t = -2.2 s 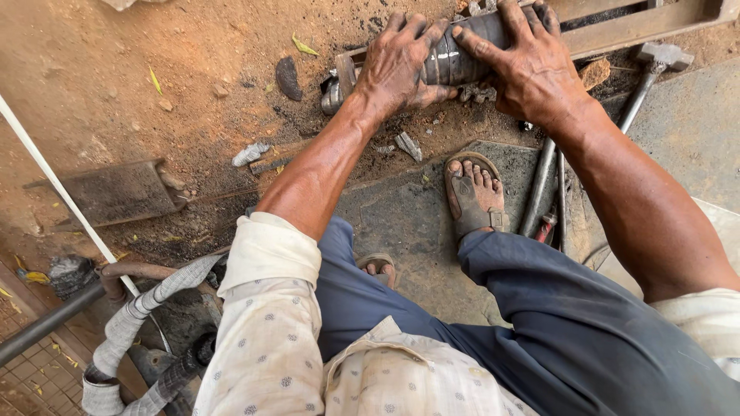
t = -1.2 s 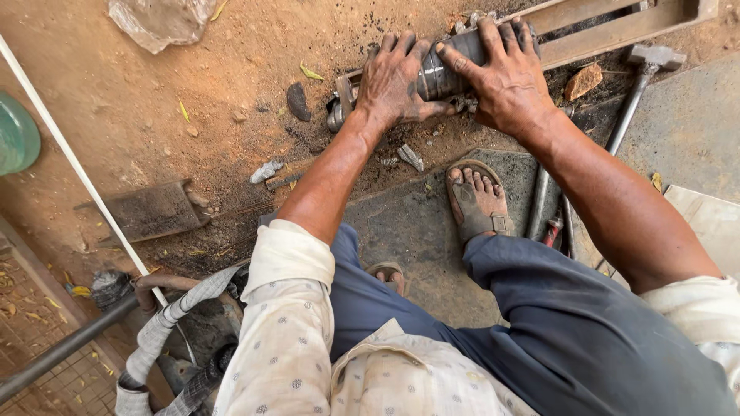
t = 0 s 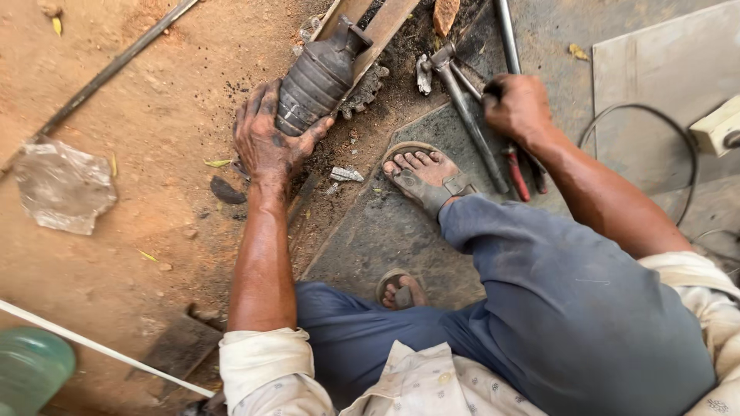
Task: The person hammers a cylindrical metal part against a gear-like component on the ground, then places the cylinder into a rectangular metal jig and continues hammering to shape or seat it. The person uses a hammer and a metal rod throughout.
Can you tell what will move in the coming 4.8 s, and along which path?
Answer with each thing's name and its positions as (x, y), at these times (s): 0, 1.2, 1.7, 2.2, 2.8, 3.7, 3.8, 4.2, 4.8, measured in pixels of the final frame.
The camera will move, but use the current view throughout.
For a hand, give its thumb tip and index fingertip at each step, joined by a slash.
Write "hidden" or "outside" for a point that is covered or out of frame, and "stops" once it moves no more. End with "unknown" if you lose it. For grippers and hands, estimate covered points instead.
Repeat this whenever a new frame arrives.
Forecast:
dark ribbed metal cylinder with flanged neck: (318, 79) (303, 81) (300, 83) (301, 82) (304, 81) stops
dark metal rod: (490, 109) outside outside outside outside outside outside outside (398, 16)
left hand: (331, 127)/(277, 83) (311, 123)/(261, 84) (312, 126)/(261, 83) (315, 127)/(262, 85) (317, 127)/(264, 83) stops
right hand: (500, 95)/(488, 88) outside outside outside outside outside outside/(418, 1) (385, 20)/(405, 15) outside/(422, 11)

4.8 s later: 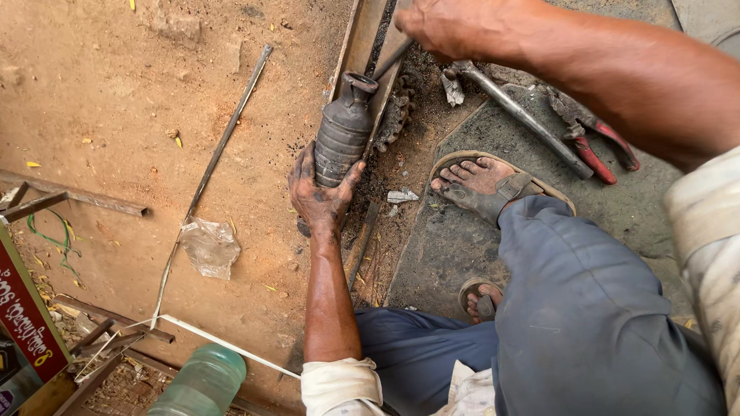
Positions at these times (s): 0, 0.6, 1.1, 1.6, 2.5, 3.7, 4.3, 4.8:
dark ribbed metal cylinder with flanged neck: (345, 131) (346, 131) (349, 130) (350, 129) (350, 126) (372, 105) (369, 111) (366, 117)
dark metal rod: (399, 52) (394, 109) (397, 83) (368, 59) (364, 53) hidden (338, 81) (338, 81)
left hand: (363, 166)/(313, 145) (365, 166)/(315, 144) (371, 168)/(320, 141) (372, 165)/(319, 141) (372, 165)/(320, 142) (399, 140)/(337, 116) (397, 148)/(340, 119) (396, 151)/(336, 128)
right hand: (400, 19)/(426, 32) (404, 124)/(425, 108) (424, 94)/(435, 71) (416, 75)/(423, 55) (450, 62)/(450, 44) (390, 69)/(374, 52) (399, 123)/(347, 97) (389, 120)/(346, 103)

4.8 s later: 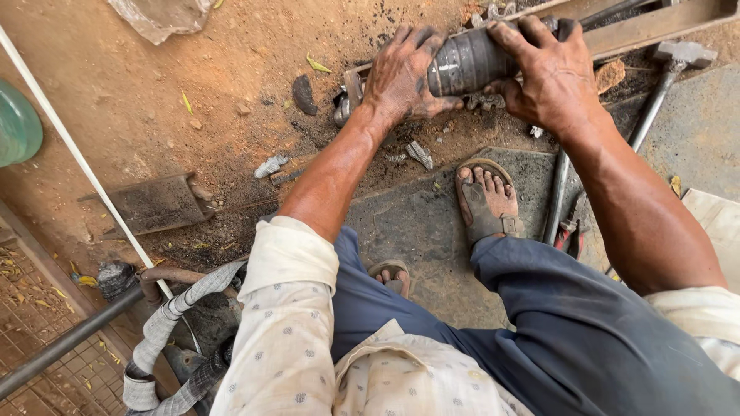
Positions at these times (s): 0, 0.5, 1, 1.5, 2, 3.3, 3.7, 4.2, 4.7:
right hand: (497, 85)/(494, 29) (502, 86)/(499, 32) (500, 84)/(494, 30) (514, 81)/(489, 29) (500, 88)/(496, 24) (502, 85)/(493, 28) (501, 86)/(490, 26) (497, 81)/(484, 24) (492, 86)/(484, 24)

